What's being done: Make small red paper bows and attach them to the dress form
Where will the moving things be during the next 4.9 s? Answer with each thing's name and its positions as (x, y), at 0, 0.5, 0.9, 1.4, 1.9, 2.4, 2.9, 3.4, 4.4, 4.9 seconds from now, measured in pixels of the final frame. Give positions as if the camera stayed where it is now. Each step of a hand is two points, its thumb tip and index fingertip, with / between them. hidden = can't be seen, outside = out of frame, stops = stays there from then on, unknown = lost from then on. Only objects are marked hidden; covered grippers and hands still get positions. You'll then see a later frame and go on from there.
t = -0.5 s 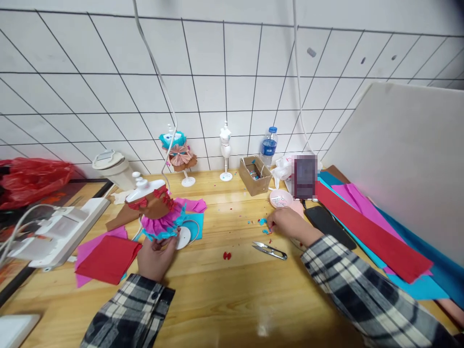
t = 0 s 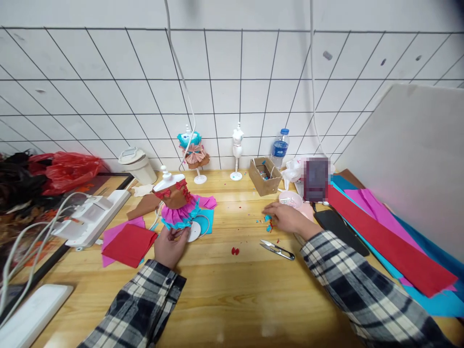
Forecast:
small dress form with brown bodice and pink-blue skirt: (178, 205) (178, 208) (214, 184) (231, 193) stops
bunch of small blue paper scraps: (268, 220) (266, 196) (265, 176) (265, 175) hidden hidden hidden hidden hidden hidden
left hand: (190, 229)/(184, 225) (190, 230)/(185, 225) (218, 217)/(210, 213) (234, 214)/(234, 212) (219, 222)/(215, 205) (221, 244)/(223, 235) (233, 254)/(235, 251) (235, 253)/(237, 252) (236, 260)/(241, 243) (225, 244)/(226, 235)
right hand: (274, 220)/(264, 214) (272, 225)/(266, 225) (272, 181)/(267, 180) (268, 172)/(266, 173) (269, 190)/(266, 185) (245, 239)/(243, 239) (240, 247)/(235, 244) (237, 251)/(237, 251) (242, 241)/(241, 241) (241, 249)/(241, 218)

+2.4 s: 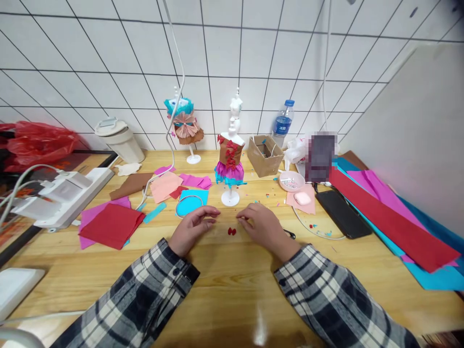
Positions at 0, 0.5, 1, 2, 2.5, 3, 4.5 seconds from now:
small red paper bow: (232, 231) (232, 231) (232, 231) (232, 231) (232, 231) (232, 231) (234, 241)
left hand: (214, 223)/(217, 214) (228, 234)/(231, 230) (230, 233)/(232, 232) (231, 239)/(237, 222) (219, 223)/(220, 215) (226, 229)/(227, 226) (232, 241)/(230, 241)
right hand: (241, 219)/(239, 219) (236, 226)/(230, 223) (232, 230)/(233, 231) (239, 220)/(237, 221) (237, 229)/(237, 196) (241, 228)/(238, 200) (241, 239)/(228, 208)

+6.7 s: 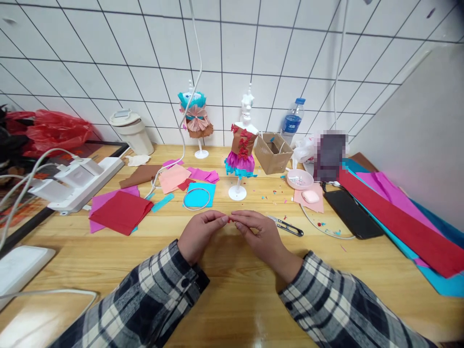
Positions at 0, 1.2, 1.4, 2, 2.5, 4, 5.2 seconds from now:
small red paper bow: (231, 219) (234, 223) (235, 222) (235, 224) (235, 226) (238, 221) (251, 200)
left hand: (231, 217)/(230, 221) (234, 222)/(230, 222) (236, 225)/(234, 223) (235, 224)/(232, 228) (236, 226)/(234, 231) (237, 224)/(235, 223) (241, 186)/(241, 187)
right hand: (238, 224)/(227, 218) (236, 223)/(235, 223) (238, 223)/(239, 227) (241, 224)/(240, 215) (238, 228)/(235, 226) (239, 222)/(241, 225) (254, 200)/(253, 201)

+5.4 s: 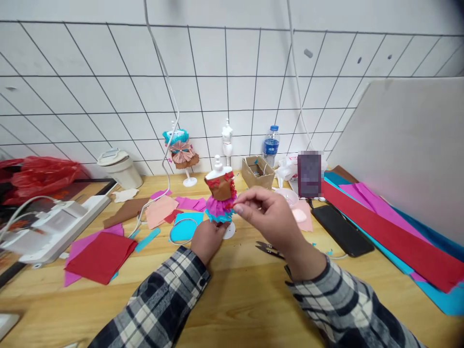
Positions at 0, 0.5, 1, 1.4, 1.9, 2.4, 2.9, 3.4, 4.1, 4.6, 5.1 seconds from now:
small dress form with brown bodice and pink-blue skirt: (221, 200) (229, 194) (230, 196) (229, 197) (228, 196) (228, 196) (229, 195) (229, 197) (212, 195) (223, 186) (225, 186)
small red paper bow: (233, 207) (231, 190) (230, 189) (230, 187) (230, 186) (230, 187) (230, 186) (229, 188) (229, 179) stops
left hand: (228, 221)/(226, 227) (230, 227)/(231, 230) (232, 228)/(231, 230) (231, 228)/(230, 233) (232, 229)/(232, 230) (232, 229)/(231, 233) (232, 229)/(232, 231) (232, 231)/(231, 232) (221, 222)/(224, 223) (228, 212)/(230, 211) (219, 221)/(216, 210)
right hand: (235, 209)/(235, 206) (234, 189)/(234, 190) (234, 186)/(233, 189) (233, 186)/(233, 189) (234, 186)/(235, 187) (233, 187)/(233, 189) (235, 185)/(236, 187) (234, 187)/(239, 193) (252, 205)/(254, 211) (258, 235)/(257, 237) (256, 236)/(255, 238)

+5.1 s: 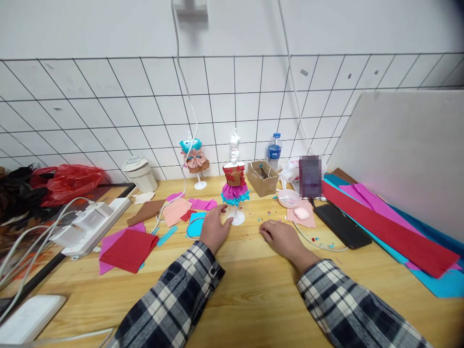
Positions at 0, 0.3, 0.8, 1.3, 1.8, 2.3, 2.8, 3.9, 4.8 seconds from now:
red paper strip: (187, 216) (187, 216) (187, 216) (187, 216) (187, 216) (187, 216) (187, 216) (189, 213) (238, 228)
left hand: (230, 217)/(227, 209) (237, 217)/(232, 205) (236, 214)/(237, 213) (237, 214)/(238, 216) (238, 216)/(237, 218) (208, 228)/(206, 225) (203, 234)/(202, 235) (199, 224)/(200, 223) (224, 244)/(227, 245)
right hand: (264, 231)/(263, 233) (254, 201)/(262, 192) (231, 185)/(245, 155) (233, 184)/(240, 159) (231, 184)/(243, 154) (256, 225)/(257, 226) (236, 237)/(235, 224) (249, 247)/(242, 243) (242, 261)/(247, 220)

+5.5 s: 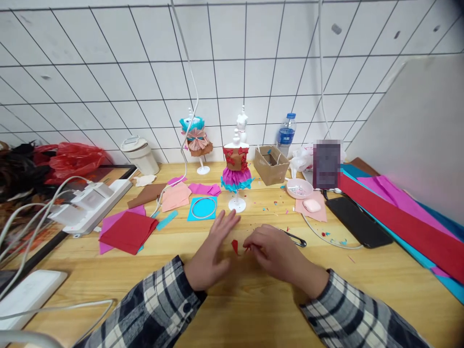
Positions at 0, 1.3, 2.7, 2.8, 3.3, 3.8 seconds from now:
red paper strip: (236, 246) (227, 231) (237, 234) stops
black-handled thread snips: (293, 239) (282, 232) (247, 242) stops
left hand: (235, 256)/(237, 218) (230, 235)/(231, 222) (241, 240)/(241, 226) stops
right hand: (255, 247)/(245, 248) (281, 231)/(284, 225) (248, 236)/(248, 248) stops

